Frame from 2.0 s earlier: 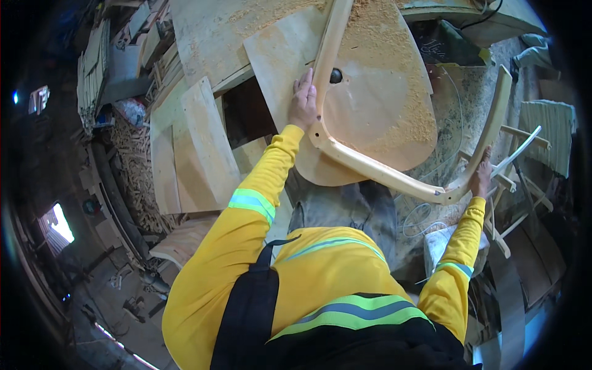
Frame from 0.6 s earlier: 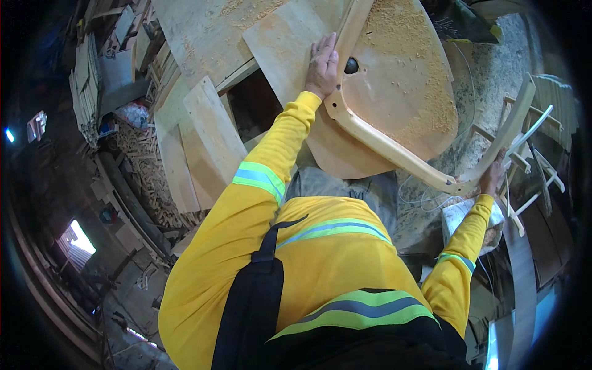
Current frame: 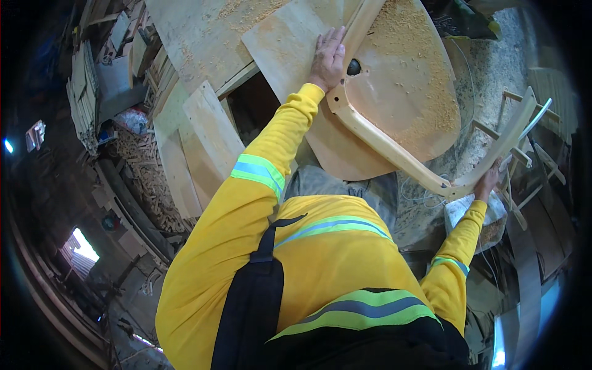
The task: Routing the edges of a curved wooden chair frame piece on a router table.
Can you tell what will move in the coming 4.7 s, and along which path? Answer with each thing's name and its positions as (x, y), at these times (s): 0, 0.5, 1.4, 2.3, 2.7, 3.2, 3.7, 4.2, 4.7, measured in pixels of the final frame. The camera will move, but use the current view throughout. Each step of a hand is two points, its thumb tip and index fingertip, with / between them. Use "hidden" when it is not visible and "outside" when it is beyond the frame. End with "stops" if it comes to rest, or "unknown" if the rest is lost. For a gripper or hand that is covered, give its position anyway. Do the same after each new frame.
U-shaped wooden chair frame: (388, 149) (382, 148) (373, 144) (367, 143) (364, 140) (366, 142) (366, 137) stops
left hand: (343, 47)/(344, 28) (349, 41)/(351, 23) (356, 37)/(359, 19) (363, 32)/(363, 13) (342, 33)/(339, 13) (335, 72)/(328, 54) (334, 61)/(330, 43) (336, 59)/(334, 41) (338, 57)/(336, 39)
right hand: (500, 159)/(486, 157) (493, 173)/(478, 170) (479, 188)/(467, 183) (454, 189)/(451, 191) (451, 189)/(450, 190) (450, 190)/(449, 190) (448, 186)/(446, 187) (445, 186)/(444, 188) (443, 190)/(442, 192)

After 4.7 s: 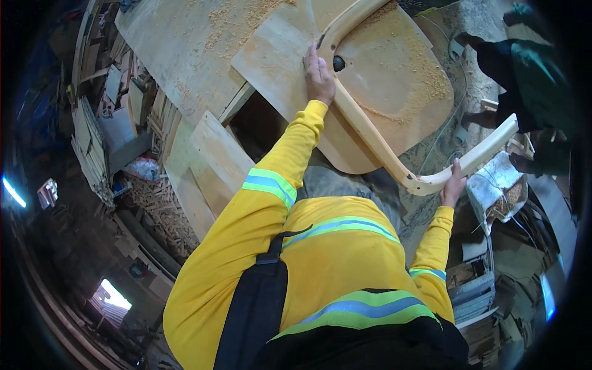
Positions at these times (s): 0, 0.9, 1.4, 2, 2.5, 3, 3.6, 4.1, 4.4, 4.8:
U-shaped wooden chair frame: (365, 129) (358, 126) (355, 126) (352, 125) (348, 121) (345, 118) (339, 112) (335, 108) (332, 106) (333, 102)
left hand: (321, 59)/(314, 44) (319, 52)/(316, 37) (319, 48)/(317, 33) (318, 43)/(318, 29) (319, 39)/(320, 24) (320, 35)/(320, 20) (320, 28)/(322, 15) (321, 23)/(321, 12) (322, 21)/(323, 9) (326, 18)/(331, 5)
right hand: (456, 160)/(456, 163) (446, 167)/(446, 171) (442, 170)/(441, 174) (439, 174)/(434, 177) (434, 178)/(428, 180) (430, 180)/(423, 181) (422, 187)/(416, 183) (412, 190)/(407, 188) (403, 197)/(403, 205) (408, 200)/(414, 179)

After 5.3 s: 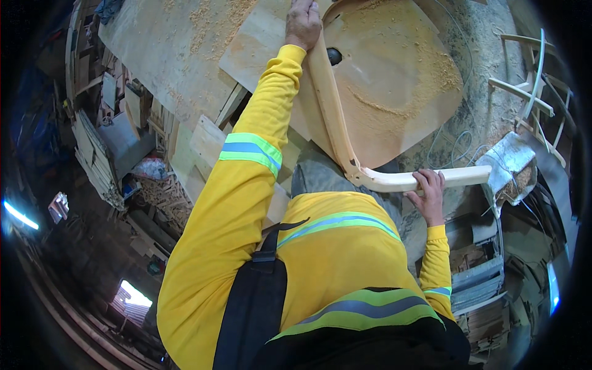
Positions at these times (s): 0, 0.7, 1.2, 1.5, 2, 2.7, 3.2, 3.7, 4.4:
U-shaped wooden chair frame: (328, 95) (324, 90) (327, 90) (324, 88) (323, 84) (323, 75) (320, 75) (320, 70) (321, 59)
left hand: (315, 3)/outside (308, 13)/(308, 5) (321, 77)/(307, 57) (317, 74)/(303, 54) (314, 64)/(300, 43) (314, 53)/(302, 32) (315, 43)/(310, 25) (314, 34)/(310, 14) (324, 20)/outside
right hand: (407, 194)/(417, 175) (401, 195)/(410, 176) (402, 195)/(411, 177) (436, 199)/(444, 169) (460, 184)/(461, 168) (451, 184)/(454, 170) (445, 187)/(448, 172) (433, 194)/(439, 175) (411, 197)/(425, 179)

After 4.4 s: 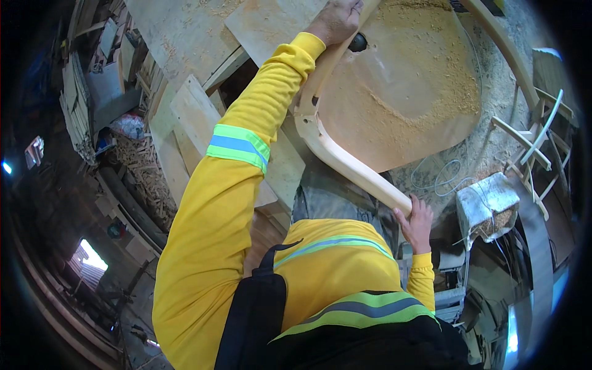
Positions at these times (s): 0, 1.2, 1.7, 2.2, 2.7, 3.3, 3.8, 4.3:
U-shaped wooden chair frame: (340, 43) (352, 30) (364, 14) (364, 12) (358, 8) (351, 13) (352, 11) (360, 7)
left hand: (358, 2)/outside outside (349, 24)/(357, 6) (304, 77)/(300, 61) (297, 76)/(294, 62) (303, 66)/(297, 52) (298, 71)/(292, 57) (298, 75)/(294, 60)
right hand: (395, 212)/(413, 196) (379, 202)/(394, 209) (379, 201)/(394, 208) (377, 199)/(393, 205) (499, 134)/(523, 127) (520, 97)/(525, 93) (517, 98)/(524, 92) (517, 101)/(524, 95)

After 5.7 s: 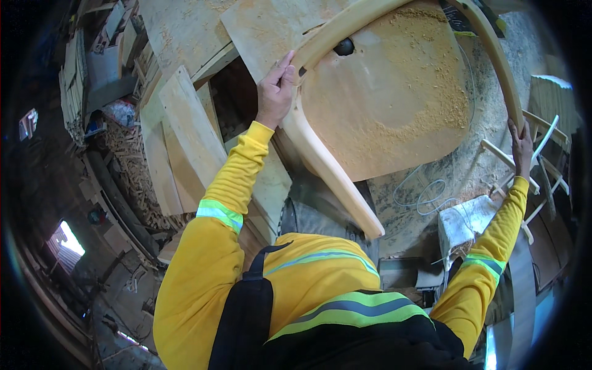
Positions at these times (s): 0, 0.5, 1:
U-shaped wooden chair frame: (364, 11) (370, 9) (379, 7)
left hand: (292, 68)/(291, 54) (297, 62)/(296, 48) (301, 54)/(303, 42)
right hand: (512, 123)/(518, 118) (512, 127)/(519, 121) (512, 135)/(518, 134)

